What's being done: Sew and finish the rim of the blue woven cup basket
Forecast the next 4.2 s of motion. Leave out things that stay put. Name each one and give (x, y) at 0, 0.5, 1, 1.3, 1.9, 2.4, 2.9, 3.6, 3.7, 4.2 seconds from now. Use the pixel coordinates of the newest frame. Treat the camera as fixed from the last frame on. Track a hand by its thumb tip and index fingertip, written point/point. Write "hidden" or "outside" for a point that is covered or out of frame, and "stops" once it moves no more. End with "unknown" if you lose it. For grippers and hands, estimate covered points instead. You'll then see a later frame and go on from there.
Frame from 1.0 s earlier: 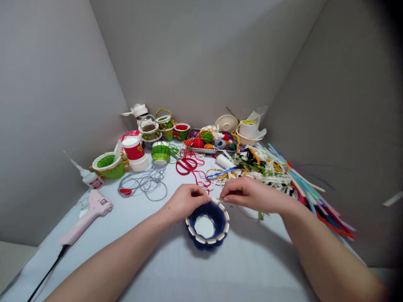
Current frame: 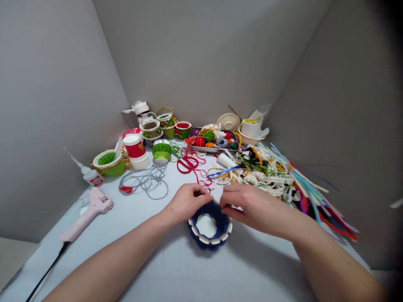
green yarn ball: (208, 135) (208, 135) (208, 135) (208, 135) (208, 135) (208, 135) (209, 137) (204, 127) (203, 128) (186, 118)
tangle of orange and white yarn: (217, 132) (217, 132) (217, 132) (217, 132) (217, 132) (204, 127) (202, 131) (214, 126) (211, 127) (218, 131)
left hand: (212, 197)/(210, 201) (212, 196)/(209, 200) (210, 202)/(211, 203) (216, 205)/(213, 207) (217, 194)/(212, 199) (198, 179)/(196, 187) (198, 178)/(197, 187) (197, 133)/(193, 131) (206, 121)/(202, 124) (188, 113)/(184, 113)
right hand: (226, 209)/(228, 215) (233, 207)/(230, 213) (223, 209)/(221, 214) (221, 209)/(219, 214) (214, 145)/(210, 146) (206, 129)/(200, 125) (198, 135)/(199, 130) (210, 136)/(209, 121) (209, 136)/(206, 120) (217, 130)/(220, 129)

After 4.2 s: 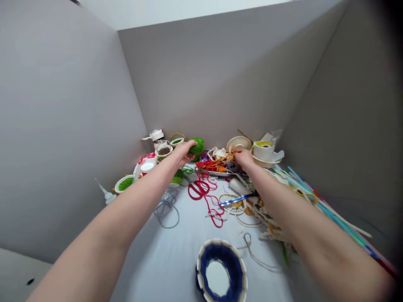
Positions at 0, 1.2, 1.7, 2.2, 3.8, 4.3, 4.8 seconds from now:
green yarn ball: (196, 148) hidden hidden (43, 186) hidden (173, 200) (158, 173)
tangle of orange and white yarn: (228, 156) (242, 171) stops

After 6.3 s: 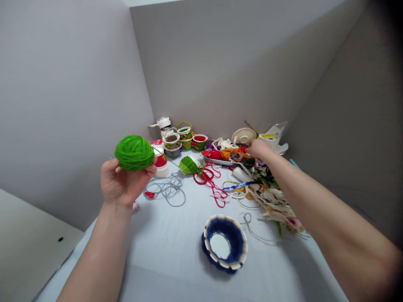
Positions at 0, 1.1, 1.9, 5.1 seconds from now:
green yarn ball: (134, 153) (183, 168) (152, 130) hidden
unfinished green woven cup: (188, 165) (188, 165) (188, 165) outside
left hand: (123, 158)/(130, 155) (176, 168)/(179, 146) (158, 150)/(154, 128) unknown
right hand: (232, 146)/(235, 148) (192, 144)/(191, 150) (186, 156)/(187, 163) outside

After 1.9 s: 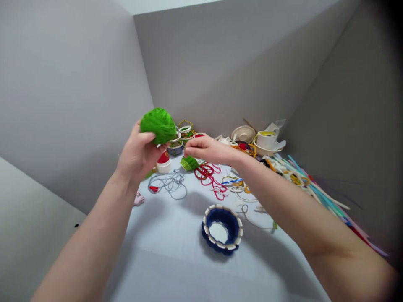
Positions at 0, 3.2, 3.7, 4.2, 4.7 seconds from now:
green yarn ball: (158, 127) hidden outside outside outside
unfinished green woven cup: (189, 163) outside outside outside (174, 239)
right hand: (187, 149)/(189, 156) outside outside/(201, 280) outside (178, 229)/(182, 208)

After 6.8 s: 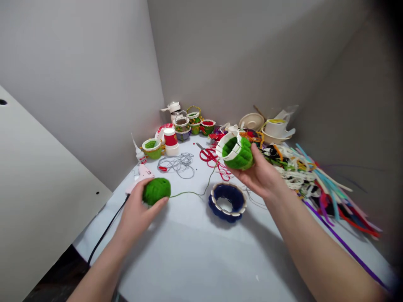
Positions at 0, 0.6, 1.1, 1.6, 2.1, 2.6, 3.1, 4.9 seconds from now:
green yarn ball: (157, 191) (171, 178) stops
unfinished green woven cup: (236, 150) (217, 164) (214, 167) (210, 173) (208, 172) (206, 173) (200, 224) (141, 212)
left hand: (165, 196)/(155, 179) (206, 179)/(204, 175) (195, 187)/(196, 191) (189, 183)/(190, 186) (191, 184)/(192, 184) (201, 202)/(199, 174) (201, 236)/(206, 201) (123, 208)/(137, 193)
right hand: (250, 144)/(238, 142) (230, 156)/(222, 154) (224, 160)/(223, 159) (219, 163)/(219, 168) (220, 165)/(217, 168) (222, 173)/(217, 170) (228, 284)/(227, 216) (218, 147)/(217, 148)

